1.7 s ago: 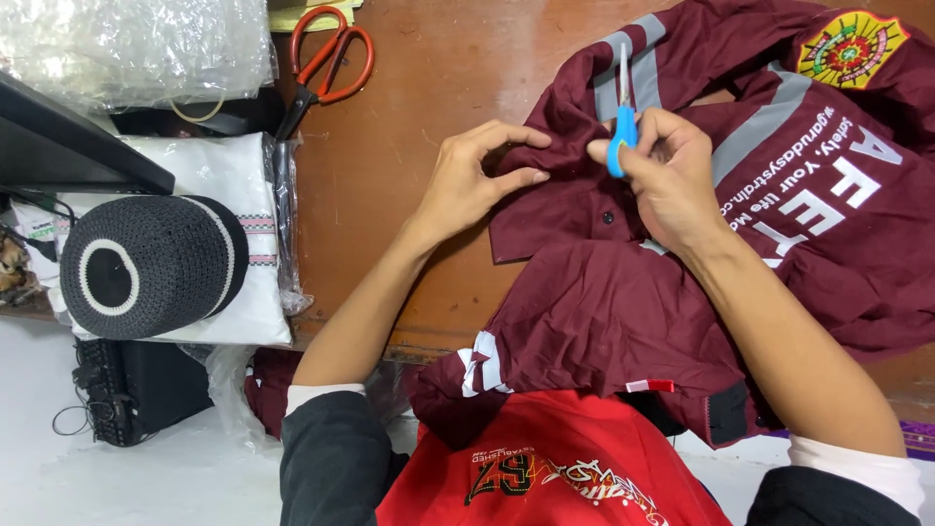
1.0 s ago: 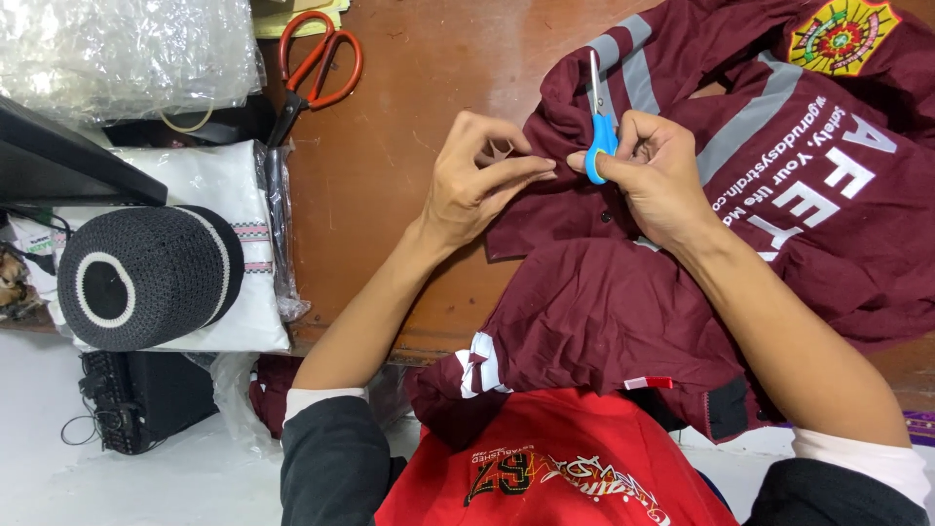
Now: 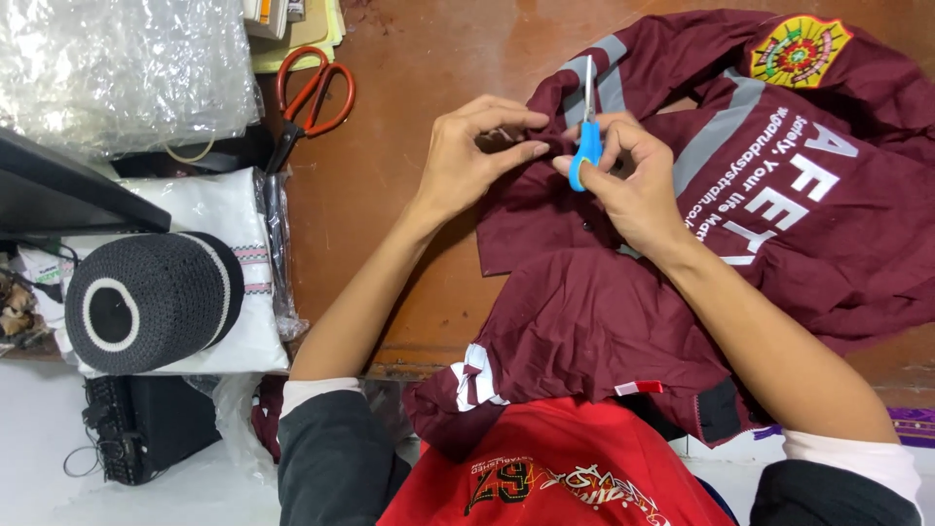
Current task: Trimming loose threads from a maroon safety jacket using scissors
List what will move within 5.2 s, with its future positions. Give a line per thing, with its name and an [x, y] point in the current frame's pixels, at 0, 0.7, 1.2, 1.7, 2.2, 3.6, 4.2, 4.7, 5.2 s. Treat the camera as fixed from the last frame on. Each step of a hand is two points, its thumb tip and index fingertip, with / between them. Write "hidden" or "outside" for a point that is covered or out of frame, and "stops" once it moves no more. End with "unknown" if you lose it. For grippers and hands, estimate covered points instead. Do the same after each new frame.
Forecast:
blue-handled scissors: [589, 134] [595, 134] [615, 121] [565, 158] [582, 144] [566, 153] [568, 165] [577, 153] [555, 171]
maroon safety jacket: [701, 224] [709, 231] [708, 228] [705, 226] [693, 219] [698, 226] [681, 230] [676, 216] [674, 217]
left hand: [546, 147]/[544, 123] [419, 41]/[417, 7] [546, 231]/[546, 155] [520, 168]/[517, 144] [436, 127]/[436, 99] [546, 197]/[537, 139] [493, 150]/[490, 149] [532, 186]/[514, 138] [468, 130]/[466, 120]
right hand: [560, 165]/[606, 179] [576, 167]/[604, 174] [584, 145]/[623, 163] [551, 184]/[578, 194] [567, 173]/[614, 181] [557, 193]/[583, 195] [550, 194]/[582, 200] [560, 190]/[589, 197] [542, 207]/[574, 213]

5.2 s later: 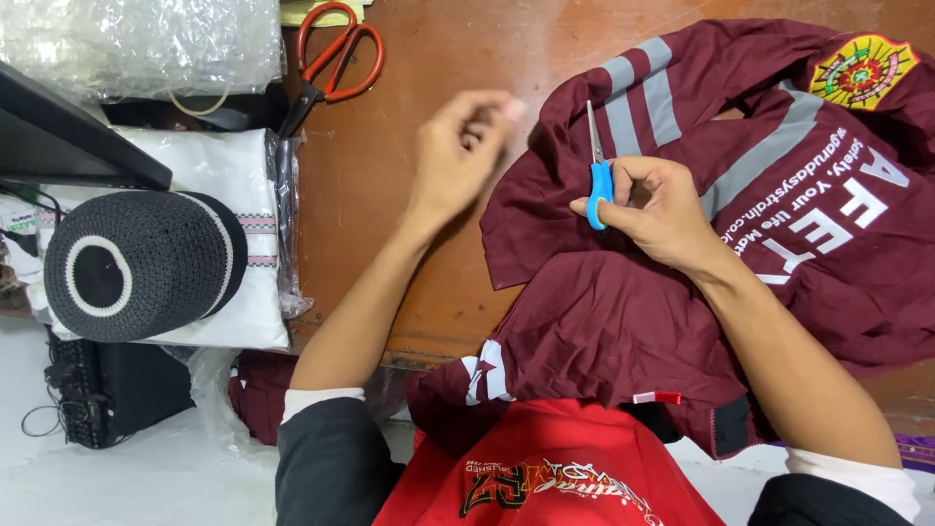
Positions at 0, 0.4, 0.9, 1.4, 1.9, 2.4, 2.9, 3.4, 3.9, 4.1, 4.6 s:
blue-handled scissors: [600, 172] [645, 138] [675, 123] [660, 127] [659, 130] stops
maroon safety jacket: [723, 234] [729, 231] [731, 232] [749, 239] [753, 240] [746, 239] [743, 238] [736, 237] [746, 239] stops
left hand: [513, 119]/[511, 107] [589, 249]/[592, 164] [556, 238]/[608, 191] [588, 277]/[611, 214] [617, 139]/[624, 128] [593, 107]/[590, 91] [535, 41]/[538, 43] outside [609, 179]/[617, 152] [604, 166]/[613, 159] outside/[449, 0]
right hand: [581, 209]/[616, 218] [611, 150]/[640, 183] [632, 133]/[649, 170] [628, 150]/[657, 172] [633, 160]/[652, 176] [635, 158]/[672, 177] [634, 159]/[675, 179] [635, 162]/[671, 180] [627, 148]/[661, 173] [623, 148]/[659, 175] [630, 153]/[683, 180]

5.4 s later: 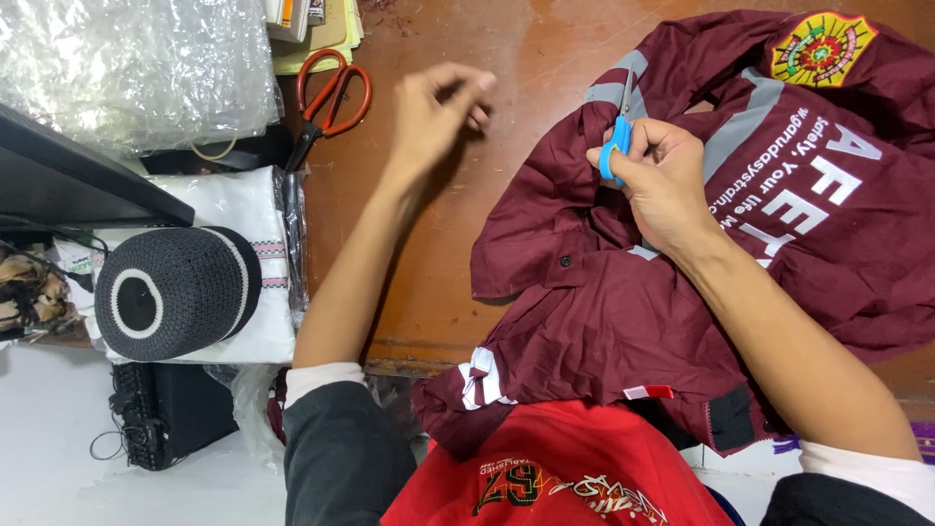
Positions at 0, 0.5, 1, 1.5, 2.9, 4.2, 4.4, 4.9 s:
blue-handled scissors: [621, 130] [622, 131] [612, 137] [652, 91] [613, 123] [634, 119] [667, 97] [663, 92]
maroon safety jacket: [713, 225] [719, 232] [711, 232] [714, 227] [688, 229] [702, 223] [719, 222] [720, 225]
left hand: [490, 82]/[495, 82] [431, 24]/[415, 31] [572, 169]/[559, 104] [526, 139]/[526, 107] [428, 162]/[435, 113] [528, 91]/[571, 65] [550, 89]/[556, 37] [521, 102]/[542, 56]
right hand: [600, 155]/[644, 174] [600, 157]/[645, 175] [591, 163]/[640, 179] [616, 121]/[645, 131] [605, 149]/[629, 149] [596, 147]/[646, 156] [628, 124]/[676, 147] [624, 125]/[671, 146]

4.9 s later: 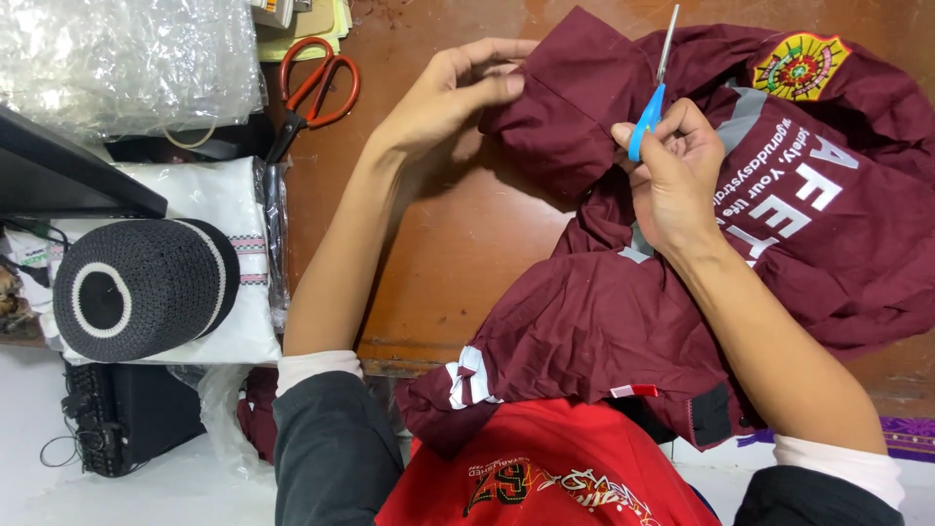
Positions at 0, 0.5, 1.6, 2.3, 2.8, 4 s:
blue-handled scissors: [656, 96] [663, 94] [731, 83] [669, 114] [691, 99] [661, 106]
maroon safety jacket: [709, 228] [701, 221] [719, 226] [703, 244] [675, 248] [623, 253]
left hand: [519, 100]/[541, 54] [352, 178]/[415, 169] [542, 168]/[629, 146] [556, 282]/[595, 245] [537, 313]/[553, 286] [358, 163]/[399, 163]
right hand: [618, 128]/[662, 149] [625, 115]/[657, 140] [716, 75]/[683, 107] [626, 143]/[666, 124] [636, 122]/[689, 109] [637, 121]/[678, 129]

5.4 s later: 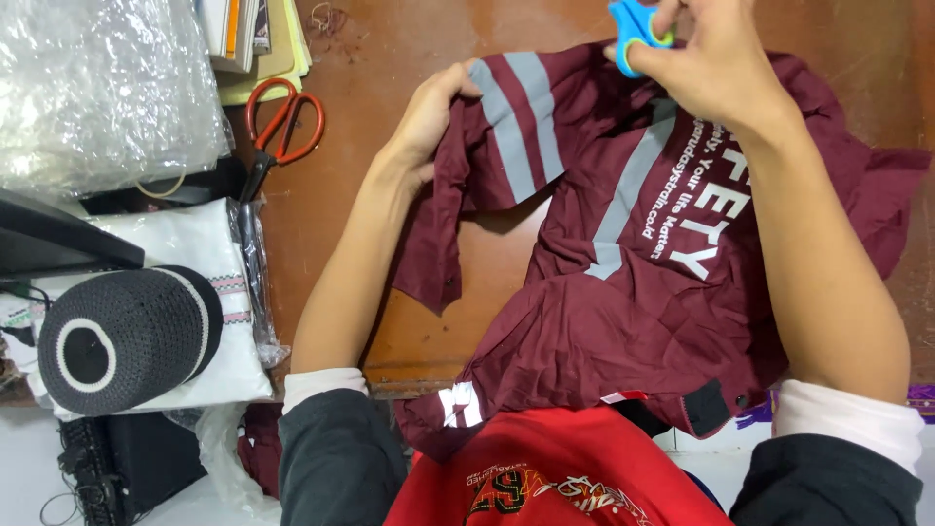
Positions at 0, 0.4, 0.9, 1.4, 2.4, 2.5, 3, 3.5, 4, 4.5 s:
blue-handled scissors: [636, 26] [588, 15] [618, 70] [599, 28] [541, 167] [538, 170] [572, 125] [568, 118] [577, 143] [566, 152]
maroon safety jacket: [657, 241] [646, 253] [656, 261] [663, 275] [653, 248] [654, 249] [661, 255] [658, 257] [659, 255] [656, 250]
left hand: [478, 93]/[482, 88] [478, 105]/[521, 70] [445, 78]/[435, 93] [494, 195]/[428, 87] [391, 133]/[396, 143] [394, 141]/[396, 151] [411, 176]/[400, 145] [505, 187]/[508, 143] [496, 176]/[484, 195] [504, 205]/[510, 194]
right hand: [628, 53]/[662, 43] [568, 40]/[597, 58] [606, 94]/[644, 74] [583, 54]/[631, 51] [543, 190]/[566, 183] [544, 186]/[568, 181] [570, 154]/[601, 144] [571, 152]/[600, 136] [587, 167]/[611, 148] [580, 178]/[603, 159]

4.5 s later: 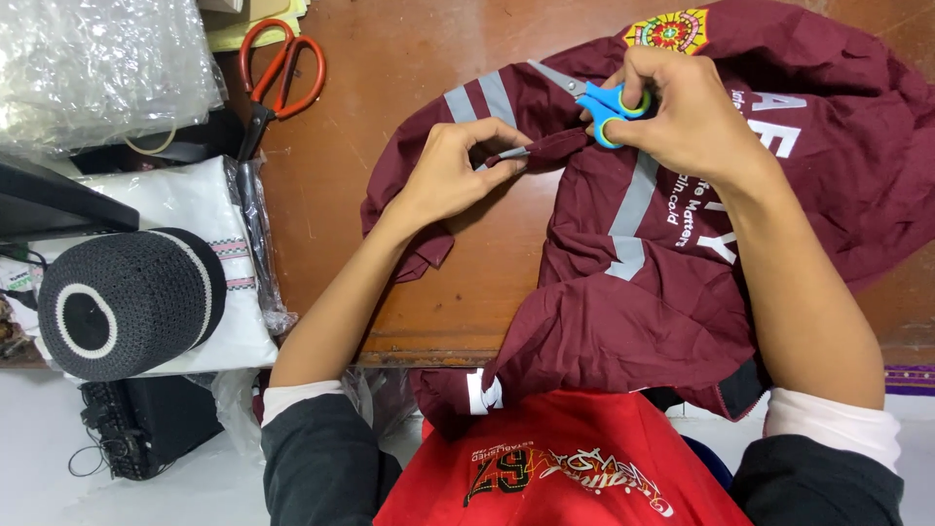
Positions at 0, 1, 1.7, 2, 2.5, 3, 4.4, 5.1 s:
blue-handled scissors: [596, 101] [600, 96] [601, 95] [600, 96] [608, 85] [607, 83] [595, 106] [605, 96]
left hand: [525, 161]/[531, 149] [511, 113]/[516, 121] [358, 5]/[355, 9] [404, 29]/[404, 14] [567, 120]/[586, 113] [546, 88]/[545, 90] [544, 138]/[541, 153] [504, 208]/[518, 154]

